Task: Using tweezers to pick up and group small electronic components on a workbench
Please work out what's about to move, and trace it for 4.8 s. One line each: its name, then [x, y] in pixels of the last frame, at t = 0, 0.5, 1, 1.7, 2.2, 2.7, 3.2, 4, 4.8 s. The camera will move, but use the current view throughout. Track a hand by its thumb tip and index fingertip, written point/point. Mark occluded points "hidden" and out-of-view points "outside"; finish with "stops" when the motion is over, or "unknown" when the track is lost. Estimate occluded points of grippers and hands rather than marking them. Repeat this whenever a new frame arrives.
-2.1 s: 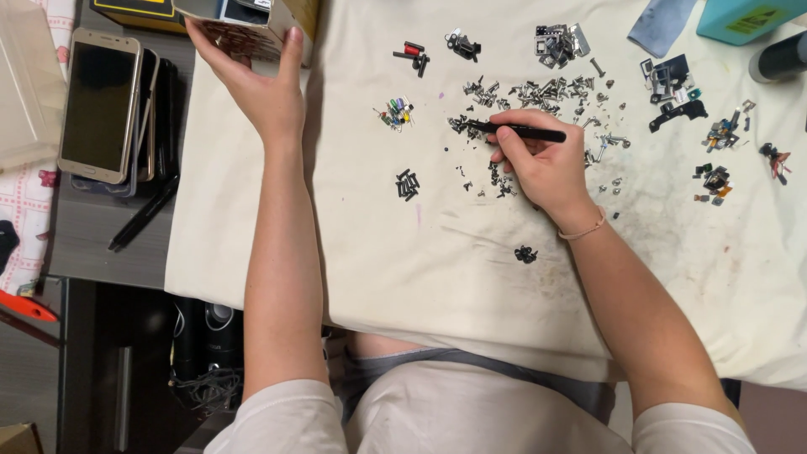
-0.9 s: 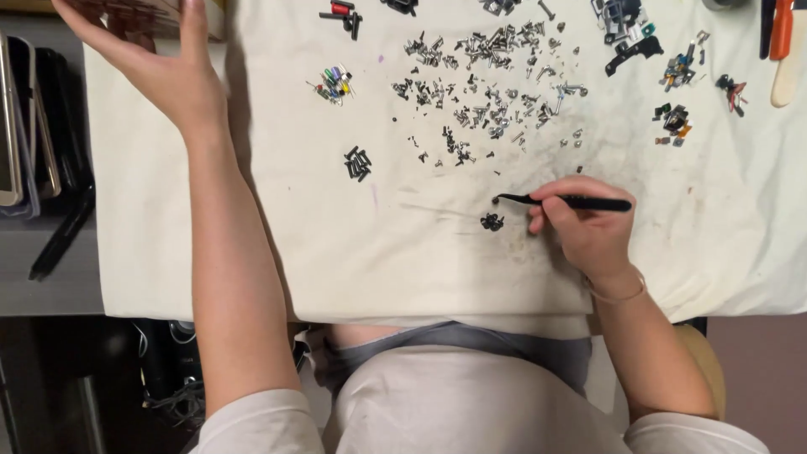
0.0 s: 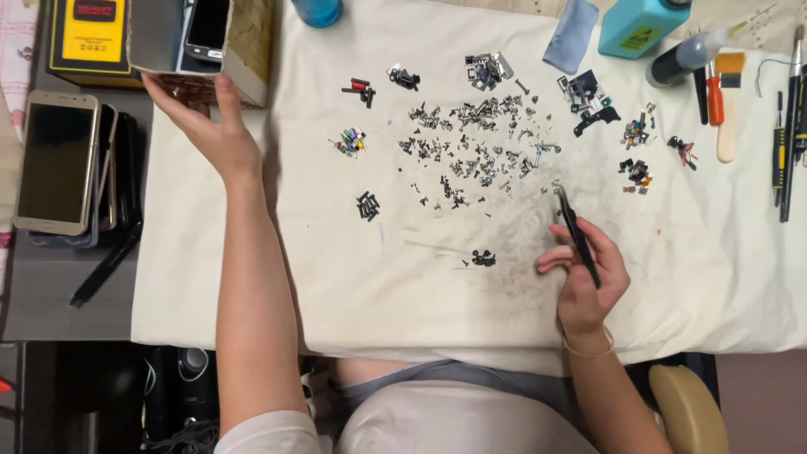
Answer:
black curved tweezers: [577, 235] [584, 229] [573, 235] [579, 236] [583, 177] [531, 185] [539, 134] [541, 147] [579, 144]
right hand: [577, 260]/[580, 222] [573, 244]/[589, 217] [568, 246]/[576, 228] [576, 241]/[581, 227] [579, 179]/[572, 162] [538, 186]/[522, 183] [538, 138]/[524, 126] [568, 144]/[562, 119] [584, 141]/[612, 135]

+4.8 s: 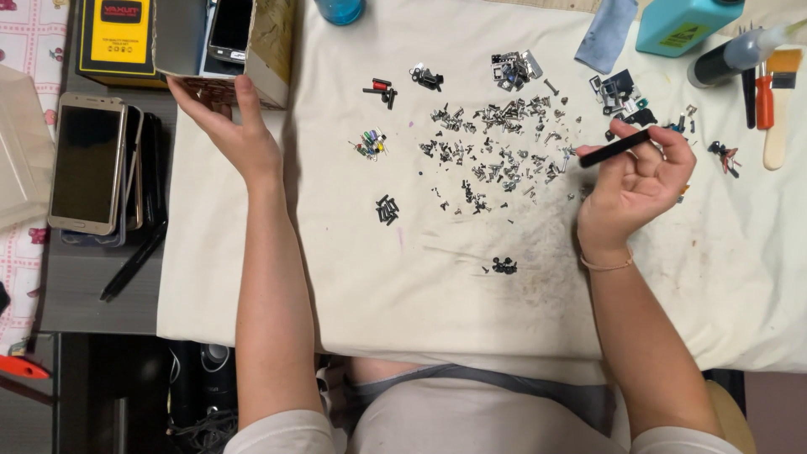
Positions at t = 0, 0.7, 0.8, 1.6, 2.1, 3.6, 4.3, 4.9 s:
black curved tweezers: [614, 148] [650, 173] [646, 167] [591, 89] [578, 98] [535, 171] [581, 197] [569, 195]
right hand: [620, 145]/[651, 139] [655, 157]/[641, 139] [646, 154]/[641, 135] [571, 75]/[565, 66] [567, 86]/[575, 68] [516, 172]/[506, 165] [565, 191]/[555, 185] [556, 189]/[544, 184]

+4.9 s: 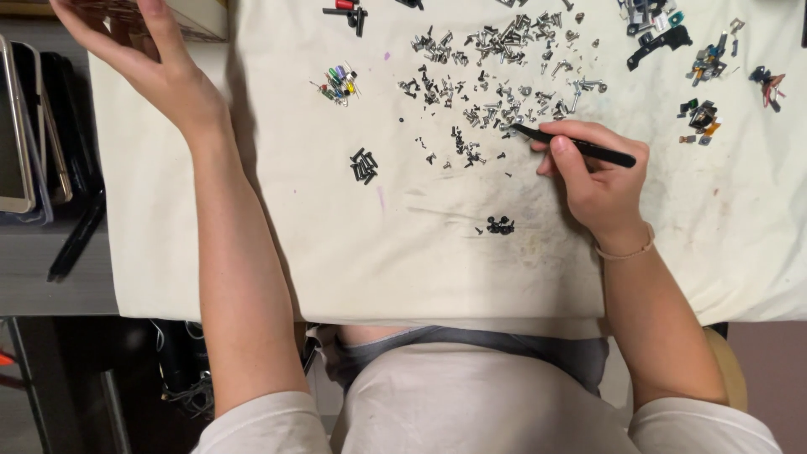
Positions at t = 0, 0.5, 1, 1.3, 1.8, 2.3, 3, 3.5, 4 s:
black curved tweezers: [574, 144] [646, 162] [700, 207] [666, 218] [619, 195] [683, 199] [638, 214] [651, 198] [662, 186]
tiny black square component: hidden [597, 169] [597, 169] [597, 169] [597, 169] [597, 169] [632, 189] [620, 160] hidden
left hand: [142, 3]/[55, 1] [143, 18]/[28, 30] [482, 235]/[473, 233] [498, 231]/[489, 230] [490, 246]/[491, 245] [599, 190]/[594, 184] [631, 191]/[629, 188] [622, 158]/[622, 151] unknown
right hand: [558, 136]/[544, 130] [633, 147]/[627, 148] [700, 243]/[716, 194] [655, 243]/[648, 223] [620, 204]/[619, 176] [688, 205]/[689, 201] [643, 217]/[637, 198] [657, 200]/[650, 179] [658, 184]/[653, 164]

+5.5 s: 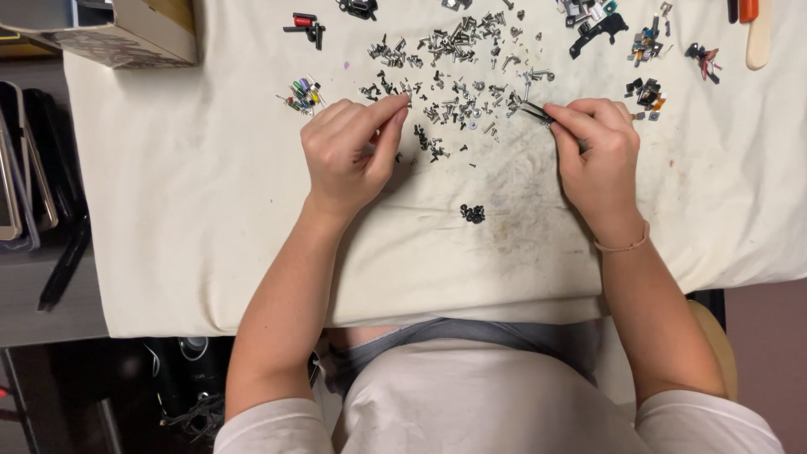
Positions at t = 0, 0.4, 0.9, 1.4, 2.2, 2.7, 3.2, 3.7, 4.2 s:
black curved tweezers: [555, 120] [553, 120] [513, 128] [539, 127] [604, 122] [520, 118] [524, 118] [595, 133] [594, 128]
flat silver washer: [472, 124] [472, 124] [472, 124] [472, 124] [472, 124] [472, 124] [489, 115] [559, 122] hidden
right hand: [558, 122]/[548, 108] [555, 122]/[545, 109] [520, 130]/[506, 121] [545, 127]/[534, 121] [609, 122]/[599, 107] [528, 118]/[513, 111] [538, 115]/[523, 113] [608, 135]/[592, 128] [600, 131]/[588, 120]

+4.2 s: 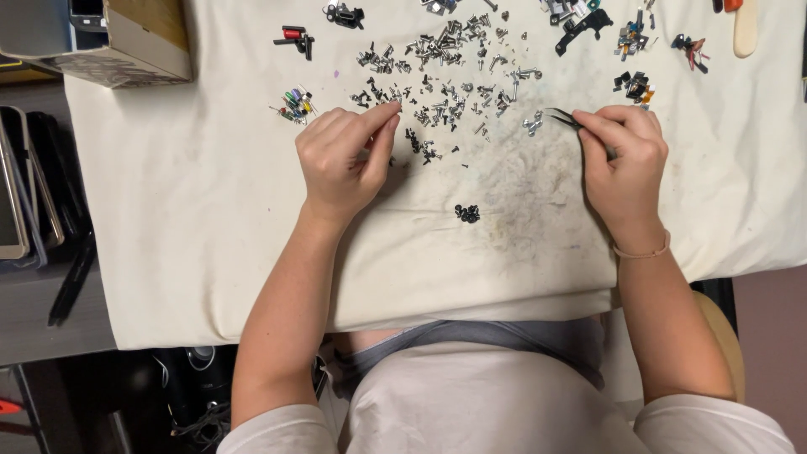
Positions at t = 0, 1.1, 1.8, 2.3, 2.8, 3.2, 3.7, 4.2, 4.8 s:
black curved tweezers: [581, 124] [574, 86] [544, 186] [545, 119] [541, 125] [553, 180] [552, 142] [486, 123] [578, 106]
small metal nut: hidden [539, 73] [511, 179] stops
small shiny silver nut: hidden hidden hidden hidden [506, 115] [520, 174] stops
left hand: [388, 114]/[396, 114] [385, 111]/[391, 111] [383, 111]/[390, 113] [372, 105]/[379, 107] [371, 107]/[378, 109] [372, 107]/[380, 107] [273, 72]/[277, 64] [245, 69]/[251, 61] [267, 71]/[273, 62]
right hand: [588, 127]/[575, 116] [585, 91]/[569, 80] [557, 188]/[543, 182] [552, 122]/[540, 111] [551, 126]/[538, 119] [562, 182]/[551, 175] [552, 144]/[543, 134] [490, 120]/[476, 114] [578, 110]/[570, 95]

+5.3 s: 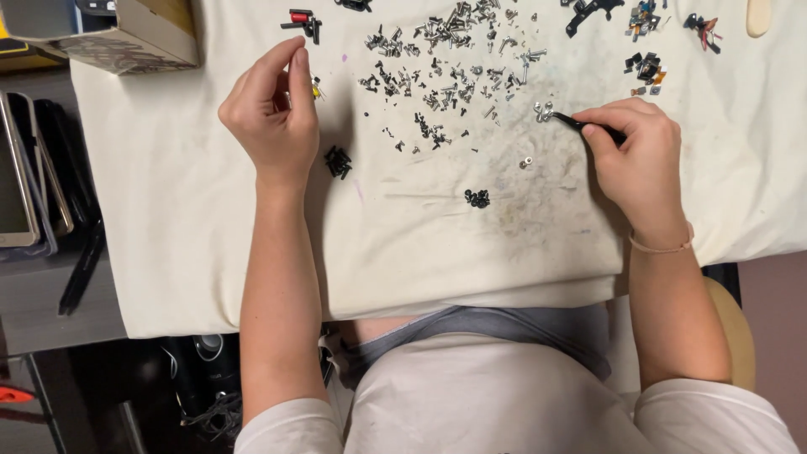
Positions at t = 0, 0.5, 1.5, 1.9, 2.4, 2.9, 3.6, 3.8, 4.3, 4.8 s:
black curved tweezers: [590, 127] [596, 108] [494, 93] [533, 108] [568, 156] [558, 158] [581, 146] [583, 121] [590, 133] [570, 154]
small silver ring fastener: hidden hidden hidden [486, 105] [534, 158] [525, 152] stops
right hand: [589, 126]/[575, 118] [599, 112]/[587, 92] [505, 93]/[487, 89] [528, 108]/[514, 99] [583, 156]/[565, 157] [577, 158]/[558, 157] [594, 150]/[576, 145] [596, 126]/[577, 117] [600, 136]/[582, 123] [581, 154]/[560, 144]

